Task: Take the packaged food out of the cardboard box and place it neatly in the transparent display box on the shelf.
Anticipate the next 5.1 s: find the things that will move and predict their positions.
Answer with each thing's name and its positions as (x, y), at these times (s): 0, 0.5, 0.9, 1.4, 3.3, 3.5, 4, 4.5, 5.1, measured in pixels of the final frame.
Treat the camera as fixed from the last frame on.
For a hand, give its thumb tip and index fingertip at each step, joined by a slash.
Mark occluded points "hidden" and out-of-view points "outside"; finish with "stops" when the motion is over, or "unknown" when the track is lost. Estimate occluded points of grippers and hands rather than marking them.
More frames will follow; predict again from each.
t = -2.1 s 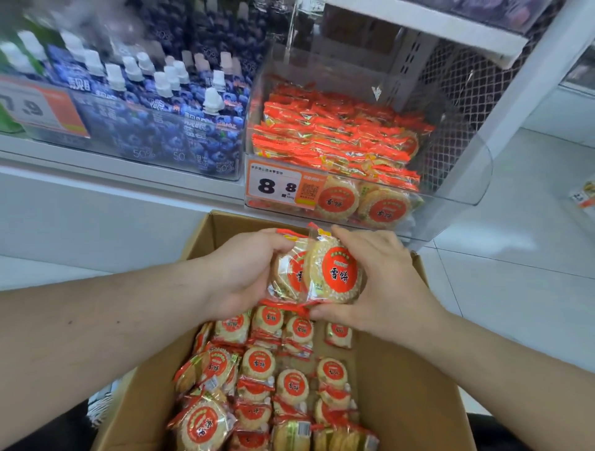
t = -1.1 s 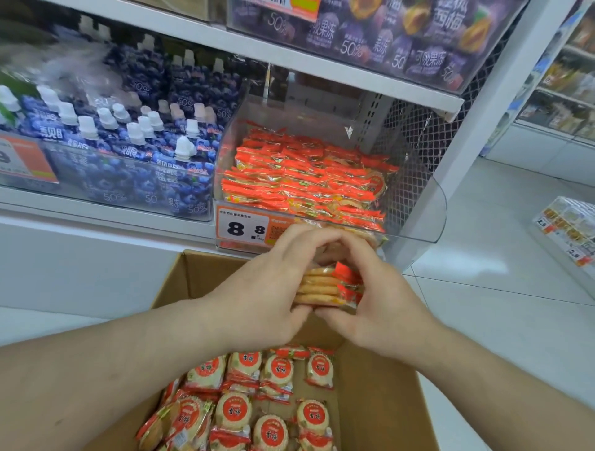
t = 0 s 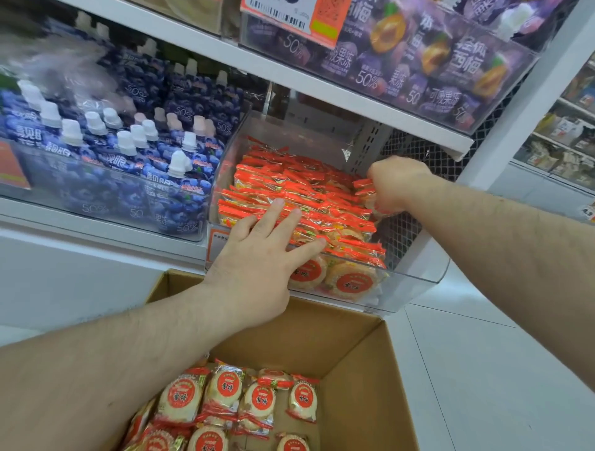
stack of red rice cracker packets: (366, 193) (377, 206) (371, 201) (379, 199) hidden hidden hidden hidden hidden
red rice cracker packet: hidden hidden hidden hidden (212, 401) (214, 397) (211, 391) (248, 347) (272, 323)
red rice cracker packet: (293, 445) (293, 445) (293, 445) (293, 445) (293, 445) outside (265, 418) (305, 428) (328, 370)
left hand: (289, 267)/(329, 223) (289, 267)/(330, 224) (289, 269)/(329, 223) (296, 275)/(322, 222) (222, 395)/(216, 389) (221, 386)/(221, 387) (219, 376)/(219, 378) (255, 324)/(273, 333) (292, 276)/(324, 302)
right hand: (384, 196)/(382, 188) (373, 221)/(384, 200) (385, 212)/(377, 207) (383, 214)/(382, 207) (285, 396)/(286, 410) outside (251, 445)/(274, 392) (280, 409)/(311, 310) (269, 351)/(331, 285)

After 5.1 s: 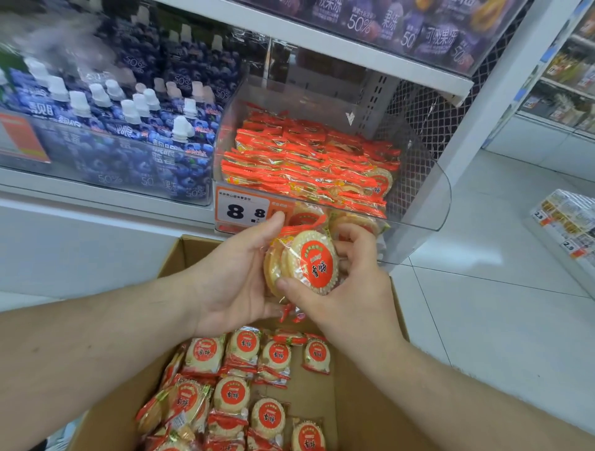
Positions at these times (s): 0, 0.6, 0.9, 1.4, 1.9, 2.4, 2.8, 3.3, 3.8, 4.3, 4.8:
red rice cracker packet: (276, 264) (305, 279) (315, 246) (360, 195) hidden hidden hidden hidden hidden hidden hidden
red rice cracker packet: (311, 262) hidden hidden (361, 198) (378, 154) (376, 165) hidden hidden hidden hidden hidden
red rice cracker packet: (244, 344) (244, 344) (244, 344) (244, 344) (244, 344) (244, 344) (244, 344) (244, 344) (244, 344) (244, 344) (249, 325)
left hand: (292, 220)/(324, 246) (301, 325)/(310, 280) (309, 302)/(315, 235) (299, 241)/(315, 187) (286, 231)/(314, 186) (276, 239)/(303, 197) (273, 244)/(298, 201) (286, 229)/(311, 181) (252, 309)/(268, 279) (234, 335)/(246, 317) (219, 334)/(208, 308)
right hand: (275, 289)/(329, 229) (295, 329)/(299, 223) (308, 290)/(317, 247) (350, 241)/(362, 210) (390, 157)/(397, 149) (379, 192)/(386, 159) (396, 177)/(388, 175) (392, 180)/(393, 166) (291, 274)/(288, 272) (287, 322)/(290, 344) (250, 342)/(248, 336)

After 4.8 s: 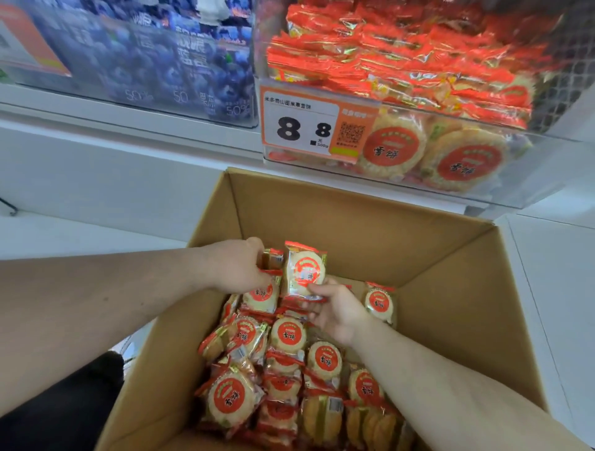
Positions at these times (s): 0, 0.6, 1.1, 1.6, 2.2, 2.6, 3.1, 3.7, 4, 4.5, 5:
red rice cracker packet: (305, 272) (275, 275) (273, 276) (296, 238) (341, 223) (367, 214) (410, 201) hidden hidden hidden hidden
red rice cracker packet: (334, 302) (334, 302) (333, 299) (364, 255) (400, 223) (399, 222) (439, 237) (560, 24) (575, 41) (550, 72) (535, 95)
left hand: (272, 281)/(261, 252) (284, 276)/(280, 268) (282, 272)/(276, 266) (296, 226)/(289, 222) (347, 206)/(365, 212) (402, 239)/(401, 195) (414, 265)/(422, 185) (350, 187)/(398, 81) (349, 187)/(400, 85) (349, 189)/(396, 101) (351, 195)/(393, 116)
right hand: (306, 290)/(305, 283) (343, 304)/(354, 315) (334, 303)/(347, 313) (366, 256)/(368, 263) (411, 225)/(399, 218) (398, 226)/(411, 230) (402, 269)/(410, 197) outside (557, 71)/(562, 33) (524, 95)/(530, 53) (513, 121)/(537, 87)

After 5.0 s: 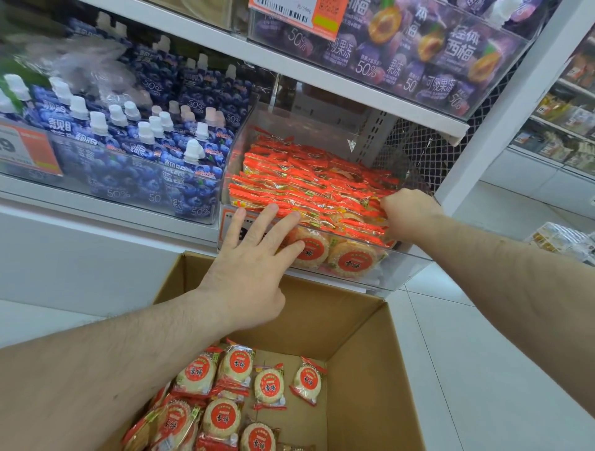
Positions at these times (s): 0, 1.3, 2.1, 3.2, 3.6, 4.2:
red rice cracker packet: (308, 379) (307, 372) (235, 343) (227, 347) (242, 337) (264, 312)
red rice cracker packet: (270, 385) (270, 385) (270, 385) (268, 357) (277, 337) (287, 323)
left hand: (281, 280)/(307, 232) (260, 350)/(269, 323) (250, 348)/(230, 344) (232, 337)/(228, 330) (243, 322)/(249, 320) (291, 347)/(284, 310)
right hand: (382, 235)/(390, 218) (292, 367)/(316, 372) (216, 372)/(236, 359) (256, 369)/(276, 348) (250, 364)/(287, 320) (250, 367)/(302, 304)

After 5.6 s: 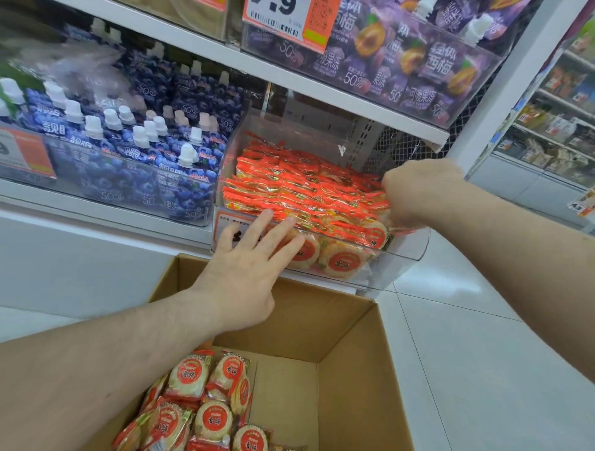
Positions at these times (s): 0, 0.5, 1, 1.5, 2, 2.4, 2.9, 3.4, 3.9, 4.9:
red rice cracker packet: (398, 221) (390, 224) (378, 231) (375, 237) (378, 254) (376, 261) stops
red rice cracker packet: (242, 393) (242, 393) (242, 393) (242, 393) (242, 393) (242, 393) (243, 383) (231, 350) (214, 338) (221, 331)
red rice cracker packet: (250, 440) (250, 440) (250, 440) (250, 440) (250, 440) (250, 440) (250, 440) (250, 440) (250, 440) (280, 345)
left hand: (273, 280)/(302, 224) (270, 280)/(298, 229) (271, 283)/(297, 232) (270, 286)/(295, 236) (274, 289)/(299, 242) (266, 320)/(279, 279) (216, 372)/(226, 346) (208, 389)/(212, 339) (209, 346)/(207, 320) (213, 355)/(214, 332)
right hand: (404, 201)/(400, 200) (381, 230)/(378, 209) (371, 247)/(374, 206) (374, 233)/(384, 234) (382, 236)/(390, 238) (313, 270)/(304, 267) (223, 407)/(256, 374) (233, 322)/(228, 350) (264, 324)/(247, 357) (290, 342)/(298, 332)

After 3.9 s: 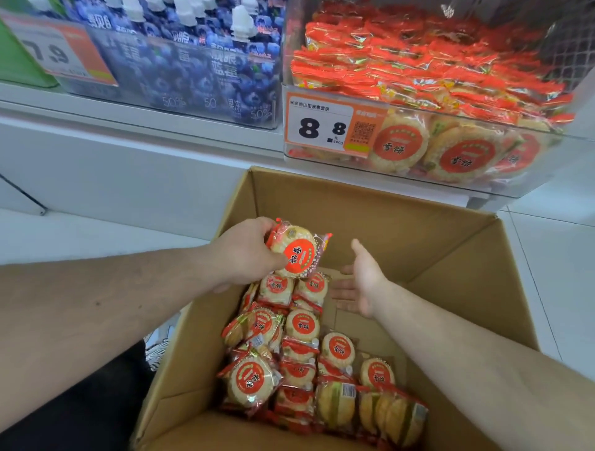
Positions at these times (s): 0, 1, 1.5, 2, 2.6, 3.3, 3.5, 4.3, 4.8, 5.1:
red rice cracker packet: (297, 252) (304, 246) (330, 242) (344, 233) (413, 193) hidden hidden hidden hidden hidden
red rice cracker packet: (338, 349) (373, 262) (395, 240) (384, 230) (443, 217) outside outside (579, 112) (570, 120) (581, 112)
left hand: (291, 260)/(287, 235) (297, 270)/(296, 247) (333, 272)/(332, 244) (360, 261)/(362, 248) (401, 250)/(410, 199) (369, 182)/(413, 91) (368, 180)/(411, 90) (365, 184)/(405, 103) (365, 187)/(404, 110) (385, 178)/(402, 118)
right hand: (348, 241)/(331, 274) (381, 261)/(390, 250) (396, 244)/(403, 231) (378, 240)/(403, 227) (407, 243)/(414, 196) outside (576, 100)/(573, 67) (552, 139)/(568, 108) (551, 127)/(566, 104) (544, 129)/(564, 103)

